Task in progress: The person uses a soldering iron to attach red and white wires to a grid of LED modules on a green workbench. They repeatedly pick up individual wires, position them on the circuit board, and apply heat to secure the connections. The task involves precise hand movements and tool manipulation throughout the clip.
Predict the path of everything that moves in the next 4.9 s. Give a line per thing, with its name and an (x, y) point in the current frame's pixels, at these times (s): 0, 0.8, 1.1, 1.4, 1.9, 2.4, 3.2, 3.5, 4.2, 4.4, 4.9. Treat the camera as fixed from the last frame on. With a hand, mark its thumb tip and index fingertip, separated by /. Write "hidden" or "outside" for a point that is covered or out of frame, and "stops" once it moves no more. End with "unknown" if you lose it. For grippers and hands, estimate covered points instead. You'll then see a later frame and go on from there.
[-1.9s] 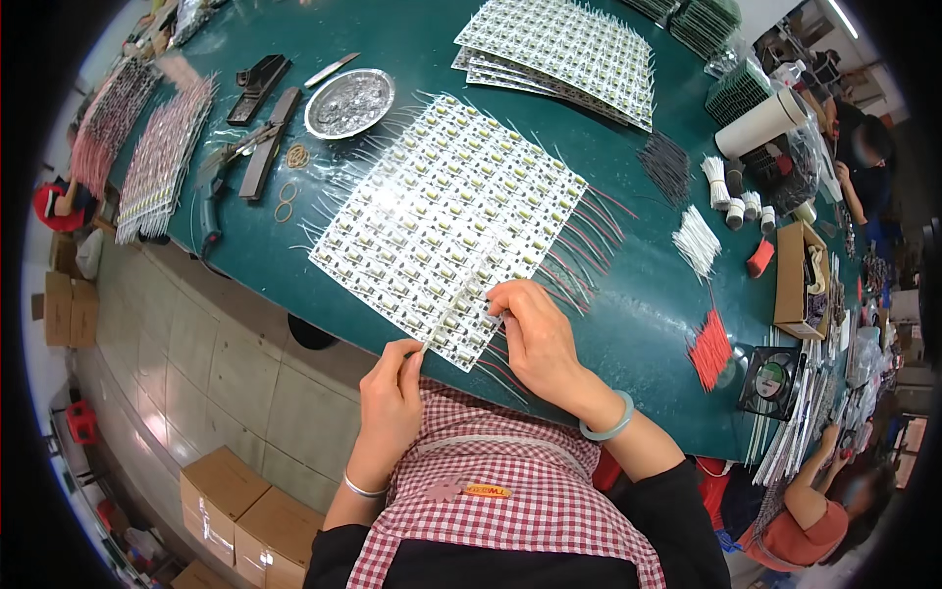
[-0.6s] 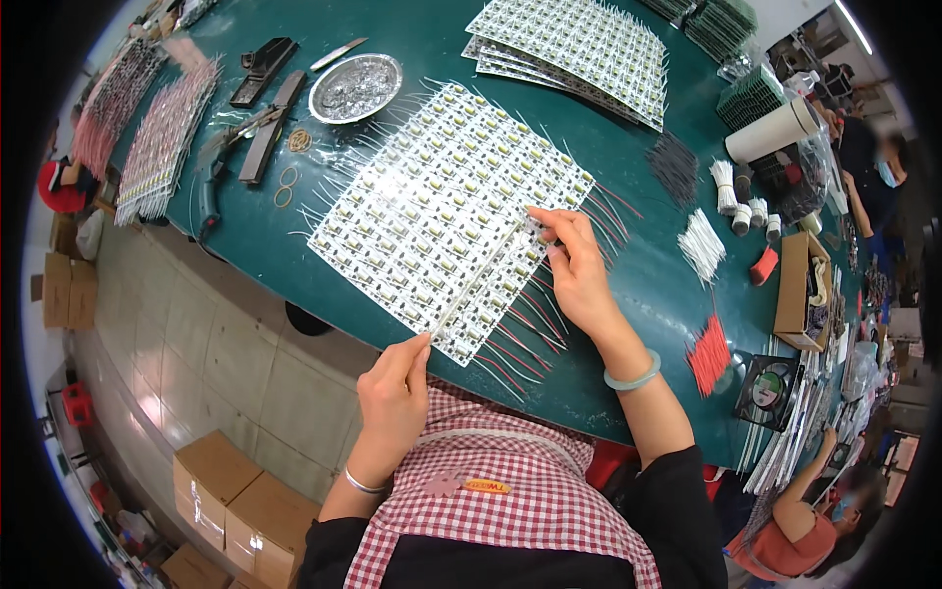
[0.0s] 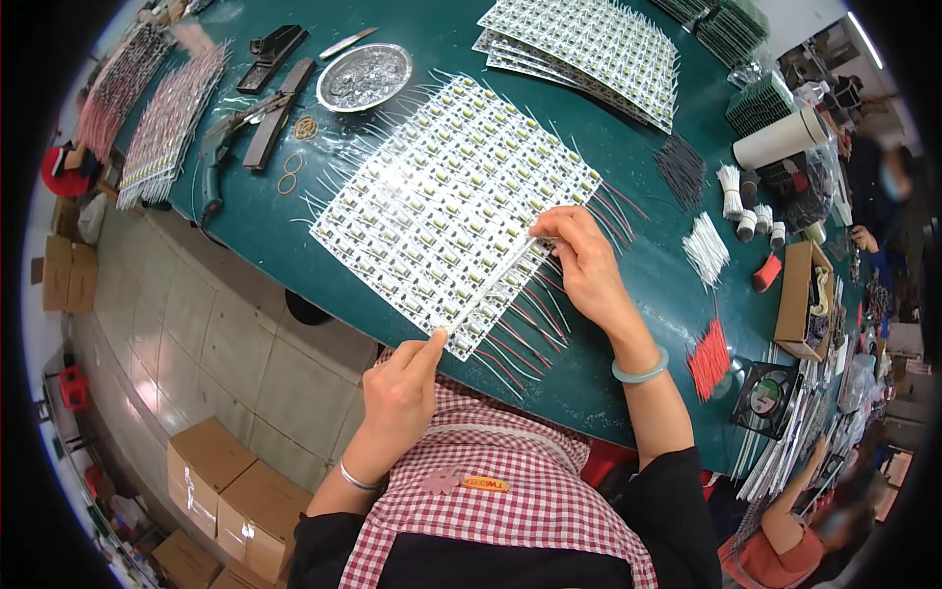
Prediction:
long thin white strip: (492, 284) (490, 280) (492, 279) (495, 262) (480, 250) (488, 283) (492, 285) (492, 281) (478, 250) (471, 252) (498, 217)
left hand: (432, 354)/(442, 329) (427, 351)/(440, 325) (435, 348)/(441, 322) (454, 333)/(441, 317) (430, 322)/(424, 313) (423, 369)/(447, 326) (421, 379)/(454, 328) (422, 379)/(453, 331) (403, 354)/(431, 307) (399, 355)/(426, 310) (430, 306)/(460, 261)
right hand: (562, 239)/(534, 229) (567, 247)/(530, 232) (573, 246)/(535, 226) (571, 240)/(552, 193) (571, 241)/(555, 190) (543, 263)/(512, 247) (538, 276)/(520, 254) (544, 283)/(521, 257) (569, 232)/(570, 196) stops

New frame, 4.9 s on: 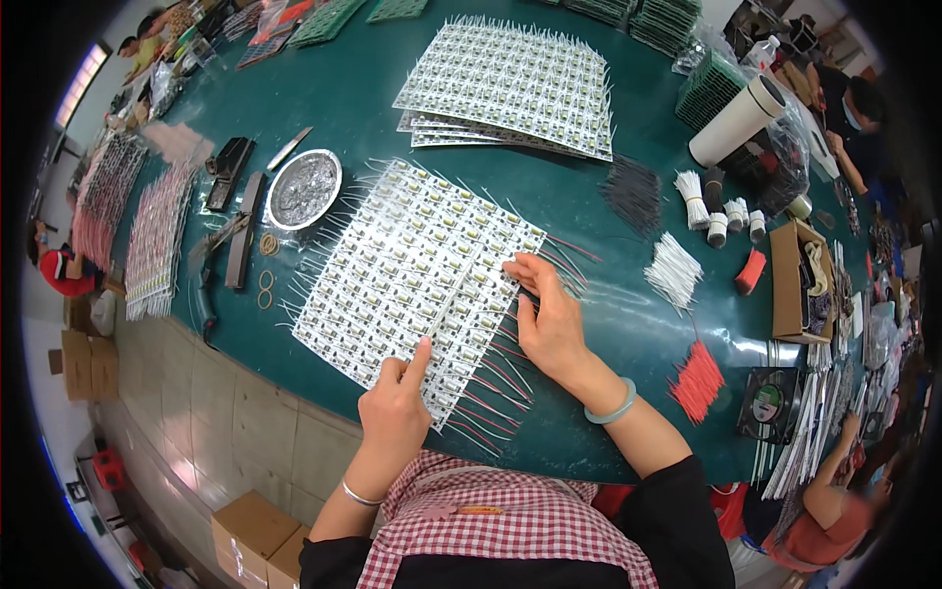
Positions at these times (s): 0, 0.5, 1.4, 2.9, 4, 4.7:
long thin white strip: (455, 292) (476, 252) (505, 255) (504, 268) (506, 266) (428, 251)
left hand: (409, 383)/(426, 341) (430, 352)/(450, 299) (458, 329)/(473, 301) (467, 350)/(481, 299) (461, 353)/(480, 302) (404, 345)/(406, 307)
right hand: (526, 298)/(522, 256) (524, 299)/(519, 260) (534, 301)/(520, 264) (547, 255)/(526, 230) (548, 278)/(522, 241) (517, 338)/(494, 309)

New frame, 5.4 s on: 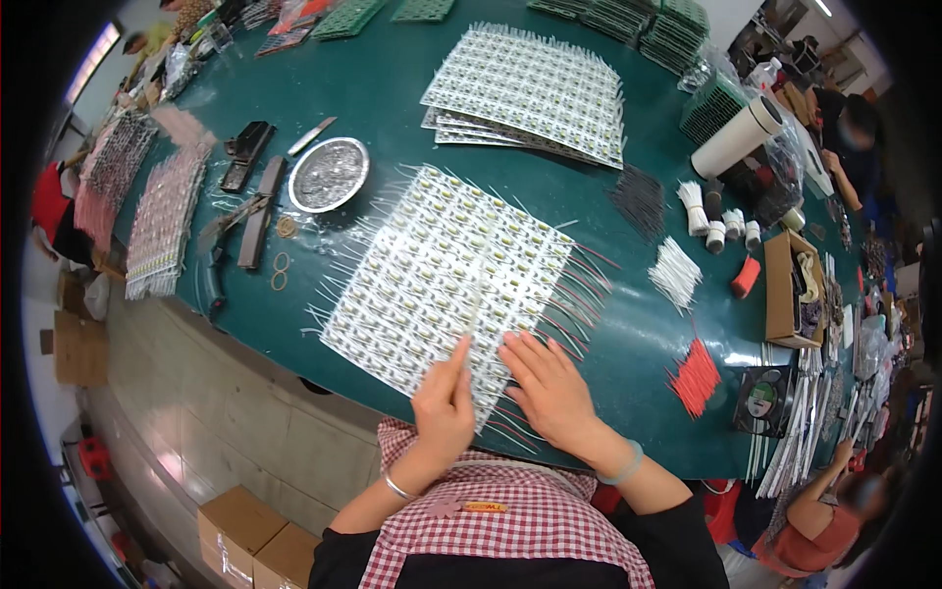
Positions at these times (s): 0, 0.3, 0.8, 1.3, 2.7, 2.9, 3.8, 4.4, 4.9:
long thin white strip: (480, 283) (424, 246) (341, 245) stops
dark green soldering gun: (209, 269) (209, 269) (209, 269) (209, 269) hidden (146, 357) (472, 303) (489, 310) (483, 318)
small bunch of red wires: hidden hidden hidden (700, 363) (691, 410) (689, 402) (561, 249) stops
left hand: (465, 372)/(465, 337) (400, 339)/(403, 305) (282, 272)/(279, 247) (213, 253)/(199, 268) unknown
right hand: (511, 393)/(503, 348) (540, 410)/(534, 373) (691, 345)/(693, 335) (702, 367)/(706, 354) (673, 346)/(670, 337) (673, 345)/(668, 338) (573, 265)/(566, 244) stops

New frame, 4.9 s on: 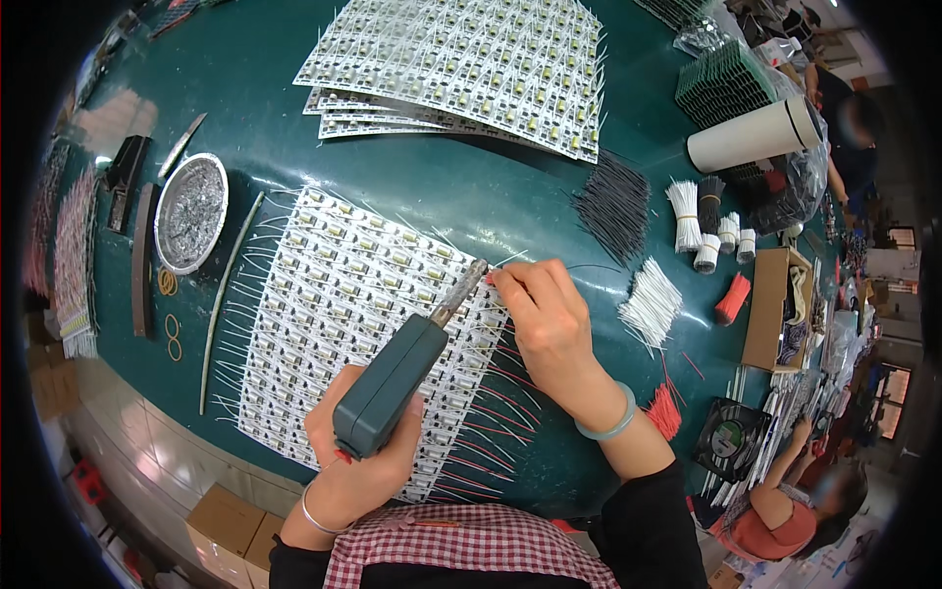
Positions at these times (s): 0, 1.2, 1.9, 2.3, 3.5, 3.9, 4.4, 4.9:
dark green soldering gun: (397, 375) (395, 394) (387, 397) (383, 401) (390, 415) (375, 422) (373, 434) (382, 435)
small bunch of red wires: (493, 281) (488, 298) (488, 297) (489, 299) (482, 317) (481, 317) (475, 336) (473, 336)
left hand: (412, 403)/(404, 395) (407, 423)/(397, 403) (402, 421)/(394, 410) (400, 428)/(390, 406) (400, 437)/(391, 426) (393, 445)/(384, 428) (392, 455)/(381, 437) (396, 454)/(384, 439)
right hand: (511, 303)/(503, 274) (507, 319)/(496, 294) (504, 318)/(496, 291) (506, 318)/(500, 293) (499, 339)/(488, 311) (499, 339)/(488, 311) (493, 355)/(482, 332) (493, 357)/(479, 333)

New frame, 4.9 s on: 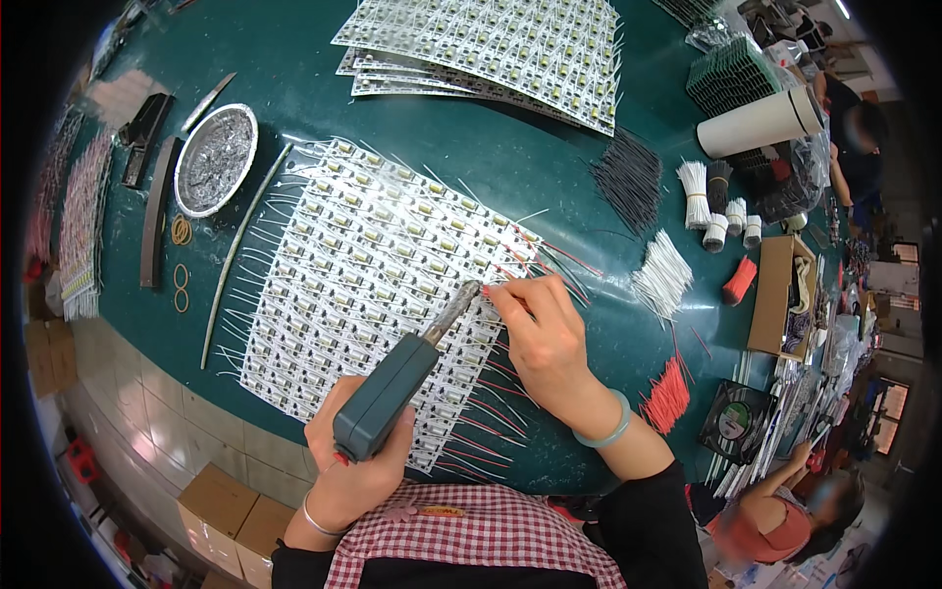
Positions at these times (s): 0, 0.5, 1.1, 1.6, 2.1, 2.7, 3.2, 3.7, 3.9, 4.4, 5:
dark green soldering gun: (393, 387) (384, 387) (396, 386) (381, 394) (371, 405) (386, 404) (376, 407) (367, 415) (370, 420) (377, 423) (367, 427)
small bunch of red wires: (490, 293) (489, 293) (491, 294) (490, 294) (483, 310) (480, 311) (482, 311) (482, 320) (474, 328) stops
left hand: (405, 412)/(394, 394) (400, 412)/(393, 398) (407, 409)/(396, 394) (399, 420)/(392, 402) (392, 433)/(379, 410) (397, 429)/(388, 415) (393, 431)/(385, 417) (385, 441)/(376, 420) (387, 445)/(378, 424) (389, 444)/(378, 431) (384, 451)/(377, 440)
right hand: (508, 317)/(497, 289) (507, 317)/(497, 288) (508, 315)/(496, 290) (507, 315)/(496, 290) (504, 330)/(492, 308) (500, 331)/(487, 307) (500, 331)/(487, 306) (499, 341)/(489, 319) (494, 347)/(483, 326) stops

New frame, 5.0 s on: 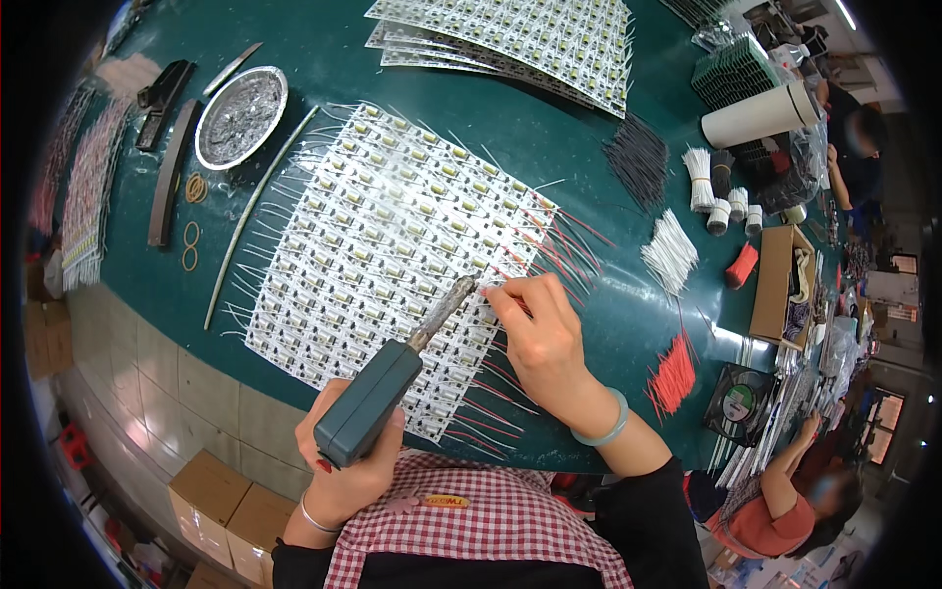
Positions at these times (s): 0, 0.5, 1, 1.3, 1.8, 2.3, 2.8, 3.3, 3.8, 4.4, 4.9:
dark green soldering gun: (377, 392) (385, 391) (395, 387) (377, 392) (373, 402) (380, 406) (380, 404) (380, 405) (386, 404) (372, 410) (369, 419)
small bunch of red wires: (487, 293) (489, 291) (491, 292) (490, 292) (483, 310) (479, 309) (483, 312) (478, 313) (480, 314) (479, 314) (470, 328)
left hand: (393, 418)/(387, 404) (397, 416)/(389, 398) (403, 407)/(396, 396) (397, 417)/(386, 396) (390, 425)/(381, 405) (394, 427)/(384, 411) (394, 426)/(384, 411) (393, 427)/(384, 412) (395, 425)/(388, 414) (388, 434)/(381, 416) (385, 440)/(373, 423)
right hand: (508, 316)/(495, 290) (508, 316)/(496, 290) (510, 316)/(495, 290) (510, 315)/(495, 291) (504, 330)/(489, 306) (503, 330)/(485, 307) (500, 337)/(489, 313) (497, 333)/(487, 314) (497, 336)/(487, 312) (497, 335)/(487, 311) (493, 349)/(477, 330)

